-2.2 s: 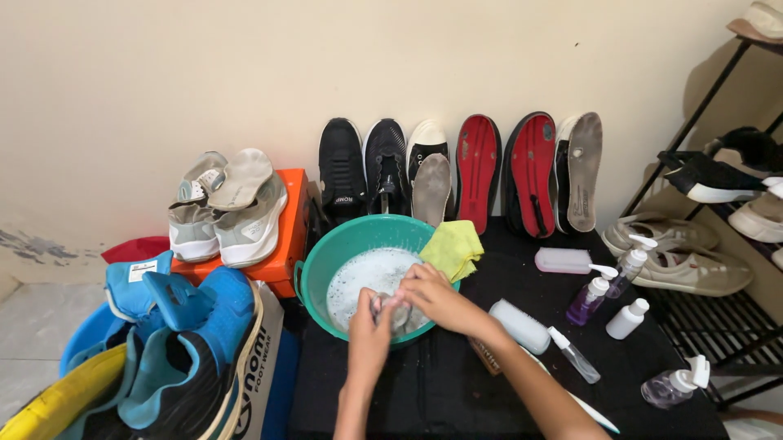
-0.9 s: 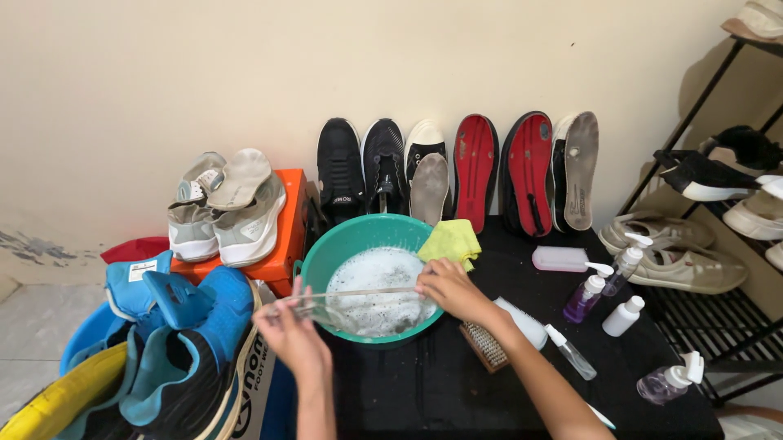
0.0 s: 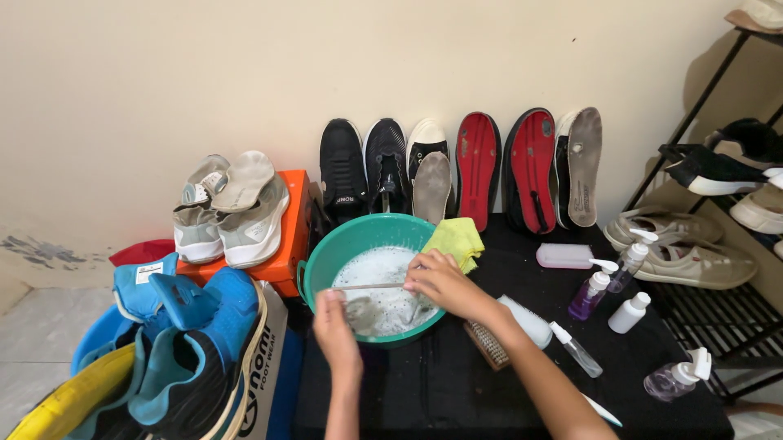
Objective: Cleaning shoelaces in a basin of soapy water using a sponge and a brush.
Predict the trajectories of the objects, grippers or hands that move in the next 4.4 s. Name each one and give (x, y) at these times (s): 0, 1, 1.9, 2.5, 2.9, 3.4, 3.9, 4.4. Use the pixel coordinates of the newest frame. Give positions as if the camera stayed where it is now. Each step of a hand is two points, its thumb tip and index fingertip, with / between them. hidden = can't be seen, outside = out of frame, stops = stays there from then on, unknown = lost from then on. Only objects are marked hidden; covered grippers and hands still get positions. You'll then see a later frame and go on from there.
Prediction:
grey shoelace: (363, 293) (397, 308) (381, 296) (373, 299) (397, 307) (471, 371) (482, 396) (472, 400)
yellow-green cloth: (455, 242) (455, 242) (455, 242) (448, 247) (487, 246) (506, 398) (497, 410) (484, 409)
left hand: (330, 294)/(346, 305) (382, 295)/(391, 312) (348, 279)/(354, 272) (368, 277)/(358, 287) (400, 282)/(388, 283) (451, 331)/(465, 346) (477, 403)/(423, 350) (461, 408)/(461, 391)
right hand: (404, 287)/(412, 297) (392, 293)/(402, 297) (391, 278)/(380, 274) (449, 267)/(442, 236) (512, 239)/(511, 227) (519, 367)/(475, 358) (487, 406)/(484, 371) (492, 385)/(490, 333)

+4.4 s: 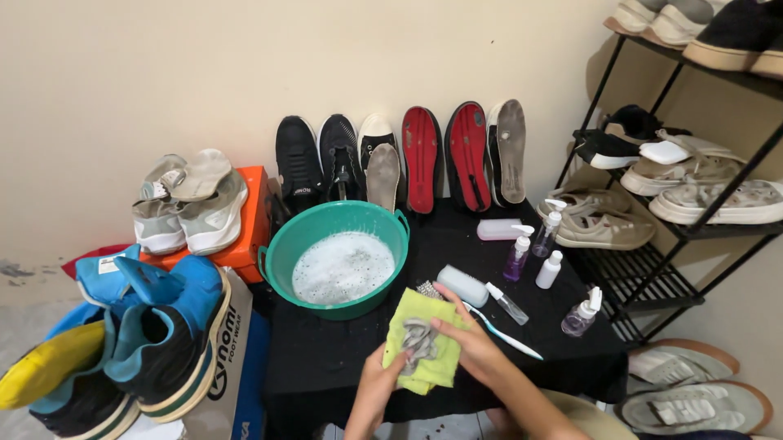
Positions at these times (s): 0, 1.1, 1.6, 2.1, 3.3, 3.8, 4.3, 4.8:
grey shoelace: (418, 340) hidden hidden (399, 357) hidden (410, 348) (398, 360) (385, 348)
yellow-green cloth: (425, 341) (402, 345) (403, 342) (406, 336) (411, 343) (432, 345) (423, 336) (427, 217)
left hand: (410, 348)/(412, 338) (402, 350)/(398, 332) (405, 351)/(397, 333) (409, 354)/(408, 337) (406, 357)/(405, 344) (390, 347)/(383, 324) (385, 334)/(392, 319) (380, 328)/(374, 307)
right hand: (431, 321)/(433, 285) (412, 372)/(389, 352) (417, 370)/(395, 345) (419, 364)/(402, 338) (424, 374)/(405, 357) (444, 330)/(438, 322) (442, 324)/(433, 313) (444, 217)/(447, 208)

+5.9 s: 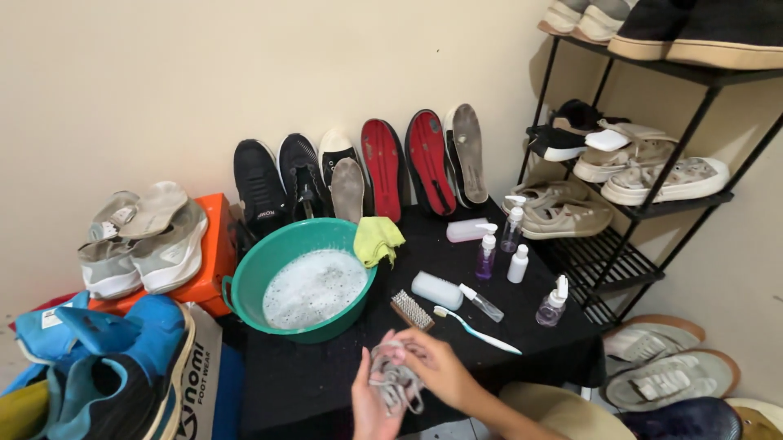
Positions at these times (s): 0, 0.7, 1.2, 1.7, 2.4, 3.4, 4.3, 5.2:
grey shoelace: (395, 379) (381, 371) (368, 367) (374, 362) (377, 360) (406, 376) (409, 367) (438, 368)
small clear spray bottle: (483, 303) (473, 291) (439, 323) (405, 348) (467, 285) (481, 295) stops
left hand: (367, 347)/(390, 331) (337, 347)/(380, 324) (349, 343)/(363, 324) (330, 341)/(365, 317) (326, 341)/(367, 312) (386, 376)/(414, 329) (386, 368)/(388, 345) (390, 369)/(387, 392)
right hand: (399, 353)/(390, 346) (474, 303)/(483, 299) (442, 308)/(417, 294) (407, 355)/(389, 332) (466, 288)/(467, 278) (421, 329)/(388, 348) (402, 362)/(399, 372) (418, 352)/(434, 366)

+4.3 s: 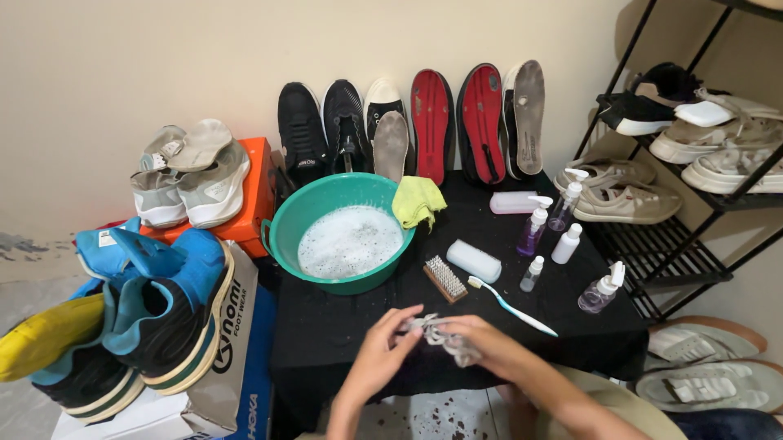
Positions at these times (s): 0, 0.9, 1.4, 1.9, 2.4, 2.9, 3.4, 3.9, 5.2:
grey shoelace: (443, 335) (474, 341) (456, 343) (442, 306) (426, 318) (433, 347) (452, 338) (450, 304) (453, 290)
left hand: (421, 333)/(423, 310) (425, 335)/(419, 357) (334, 297)/(338, 300) (356, 305)/(368, 298) (300, 305)/(296, 299) (331, 303)/(348, 296) (442, 320)/(462, 323) (428, 320)/(429, 337) (365, 306)/(363, 335)
right hand: (435, 329)/(431, 338) (456, 322)/(470, 338) (453, 336)/(476, 355) (482, 302)/(492, 329) (493, 329)/(509, 348) (504, 327)/(514, 352) (469, 309)/(454, 323) (489, 281)/(470, 290) (549, 259)/(539, 270)

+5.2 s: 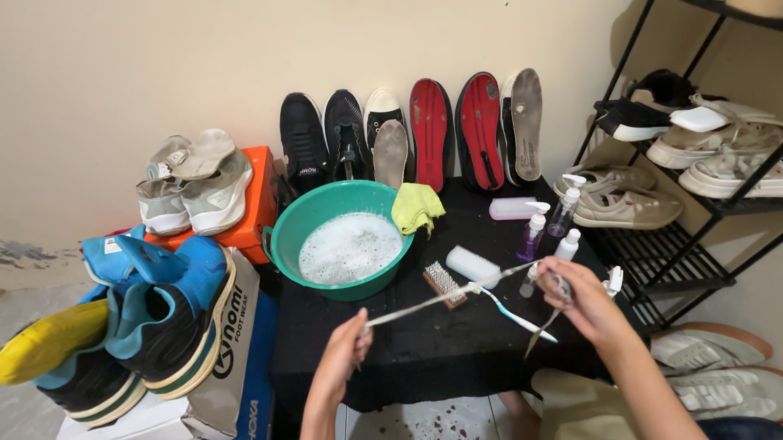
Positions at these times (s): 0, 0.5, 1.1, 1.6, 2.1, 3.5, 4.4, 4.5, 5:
grey shoelace: (453, 295) (443, 292) (440, 356) (440, 336) (387, 316) (444, 343) (339, 334) (340, 338) (361, 353)
left hand: (365, 311)/(363, 340) (355, 308)/(362, 321) (422, 321)/(436, 329) (431, 323)/(437, 345) (336, 305)/(342, 294) (443, 327)/(445, 350) (287, 311)/(299, 319) (296, 308)/(306, 316) (325, 308)/(336, 321)
right hand: (548, 264)/(538, 275) (547, 265)/(540, 280) (452, 343)/(453, 357) (464, 309)/(467, 328) (499, 304)/(521, 324) (485, 293)/(462, 285) (509, 335)/(506, 355) (504, 338)/(497, 357) (484, 393)/(458, 374)

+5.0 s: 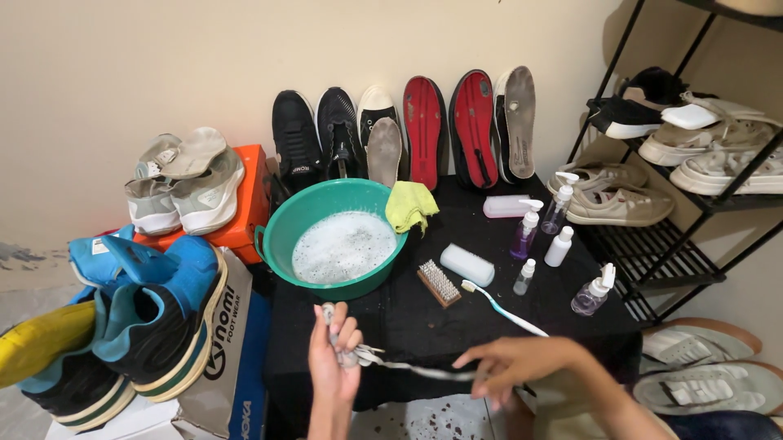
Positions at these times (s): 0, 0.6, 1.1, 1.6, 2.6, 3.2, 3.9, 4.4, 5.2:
grey shoelace: (355, 353) (359, 348) (374, 340) (437, 346) (359, 329) (401, 342) (401, 328) (396, 321) (391, 321)
left hand: (318, 309)/(329, 322) (332, 318)/(346, 319) (359, 316)/(372, 308) (435, 339)/(452, 344) (339, 306)/(353, 309) (392, 322)/(404, 329) (402, 323)/(411, 300) (407, 327)/(384, 287) (404, 330)/(388, 294)
right hand: (478, 391)/(452, 372) (414, 384)/(417, 403) (466, 339)/(466, 357) (470, 312)/(459, 327) (464, 360)/(462, 369) (444, 385)/(419, 334) (458, 335)/(449, 332) (416, 380)/(416, 346) (414, 366)/(415, 355)

